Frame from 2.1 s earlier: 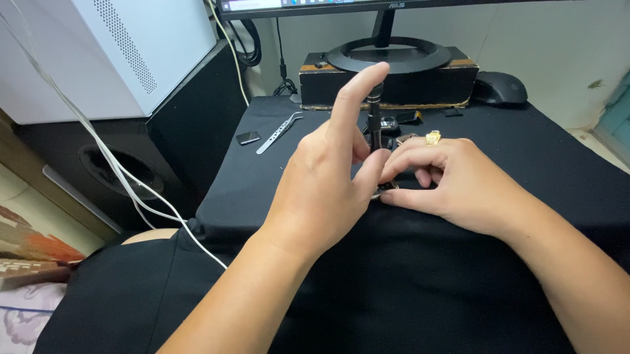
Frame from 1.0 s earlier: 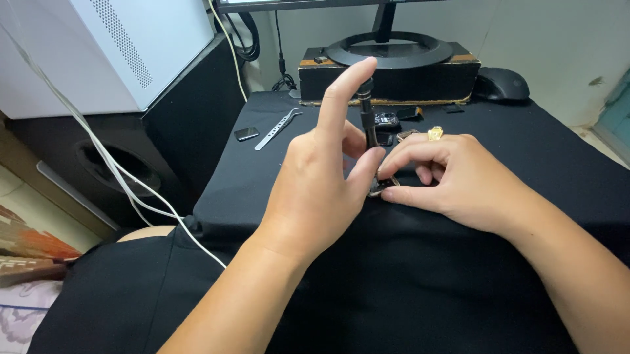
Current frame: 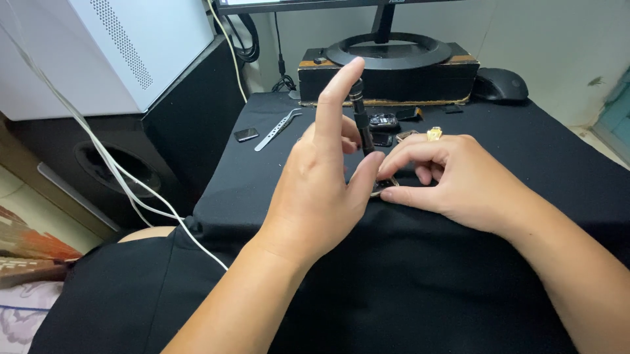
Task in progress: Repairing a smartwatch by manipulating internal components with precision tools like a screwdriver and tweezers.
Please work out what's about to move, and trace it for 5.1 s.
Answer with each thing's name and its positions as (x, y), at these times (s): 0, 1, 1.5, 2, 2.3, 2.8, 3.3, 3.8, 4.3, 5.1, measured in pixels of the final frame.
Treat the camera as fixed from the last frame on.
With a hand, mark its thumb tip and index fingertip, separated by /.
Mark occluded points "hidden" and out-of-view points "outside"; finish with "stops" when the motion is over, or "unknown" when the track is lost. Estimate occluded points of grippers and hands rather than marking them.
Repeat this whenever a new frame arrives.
black precision screwdriver: (364, 128) (252, 122) (258, 121) (222, 104) (306, 113) (347, 132) (381, 130) stops
left hand: (373, 159)/(357, 66) (274, 137)/(243, 102) (271, 138)/(259, 113) (240, 112)/(219, 90) (324, 131)/(280, 70) (360, 155)/(328, 79) (371, 159)/(392, 63) (376, 146)/(402, 59) (387, 153)/(397, 61) (377, 151)/(391, 54)
right hand: (384, 200)/(380, 186) (384, 198)/(378, 184) (383, 198)/(377, 183) (383, 197)/(376, 182) (382, 197)/(378, 177) stops

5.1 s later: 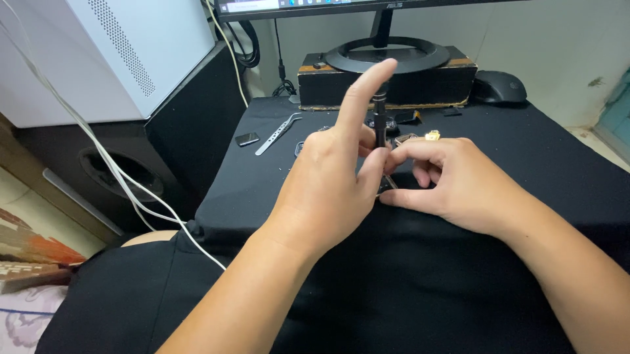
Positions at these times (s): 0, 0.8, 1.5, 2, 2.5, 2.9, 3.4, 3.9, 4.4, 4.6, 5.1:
black precision screwdriver: (380, 132) (371, 129) (373, 130) (369, 128) (371, 126) (378, 127) (381, 128) (377, 127) (321, 108) (283, 104) (329, 133)
left hand: (375, 155)/(387, 60) (369, 159)/(370, 66) (375, 160)/(374, 69) (376, 156)/(367, 70) (378, 156)/(371, 69) (378, 161)/(379, 69) (380, 160)/(384, 69) (383, 163)/(375, 65) (343, 124)/(287, 53) (312, 120)/(247, 55) (350, 150)/(299, 83)

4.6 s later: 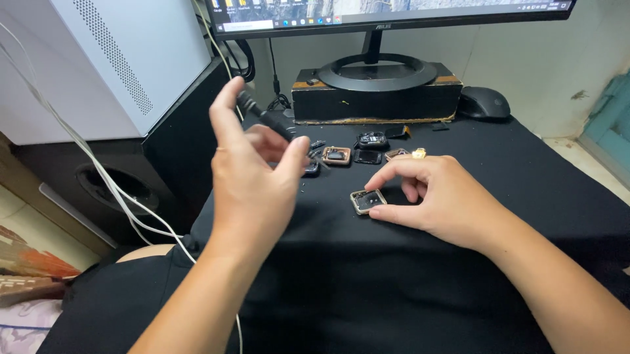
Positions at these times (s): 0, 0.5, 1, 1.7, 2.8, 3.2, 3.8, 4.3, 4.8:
black precision screwdriver: (276, 126) (319, 152) (330, 155) (271, 150) (212, 130) (313, 116) (337, 145) stops
left hand: (303, 140)/(241, 81) (339, 168)/(291, 105) (352, 174)/(309, 113) (289, 158)/(230, 107) (225, 137)/(207, 119) (327, 133)/(293, 87) (345, 154)/(309, 97) (344, 156)/(311, 101) (348, 156)/(312, 102)
right hand: (372, 214)/(367, 197) (371, 216)/(369, 196) (371, 214)/(368, 195) (371, 214)/(367, 196) (371, 212)/(366, 193) (371, 211)/(367, 192) (372, 213)/(373, 194) (372, 213)/(372, 187) (373, 213)/(370, 183)

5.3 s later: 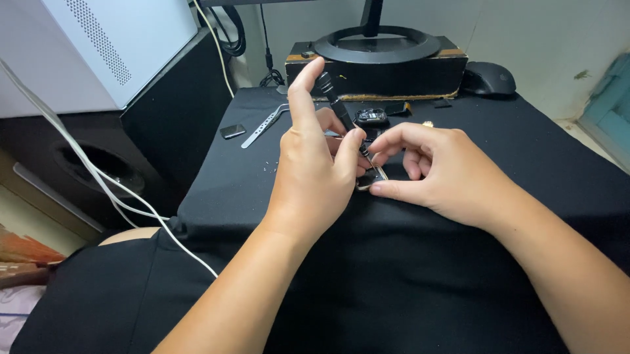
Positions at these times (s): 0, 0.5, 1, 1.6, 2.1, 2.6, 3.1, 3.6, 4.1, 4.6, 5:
black precision screwdriver: (345, 119) (363, 118) (390, 115) (386, 113) (378, 114) stops
left hand: (353, 134)/(321, 64) (363, 140)/(352, 56) (379, 134)/(405, 51) (377, 130)/(395, 52) (380, 127)/(386, 55) (387, 135)/(387, 56) (381, 143)/(385, 53) (374, 148)/(389, 47) (378, 144)/(380, 48) stops
right hand: (374, 193)/(370, 156) (374, 193)/(372, 158) (376, 192)/(387, 169) (371, 191)/(373, 159) (371, 190)/(369, 150) (374, 192)/(376, 148) (372, 192)/(379, 144) (374, 191)/(381, 147) (373, 190)/(377, 140) stops

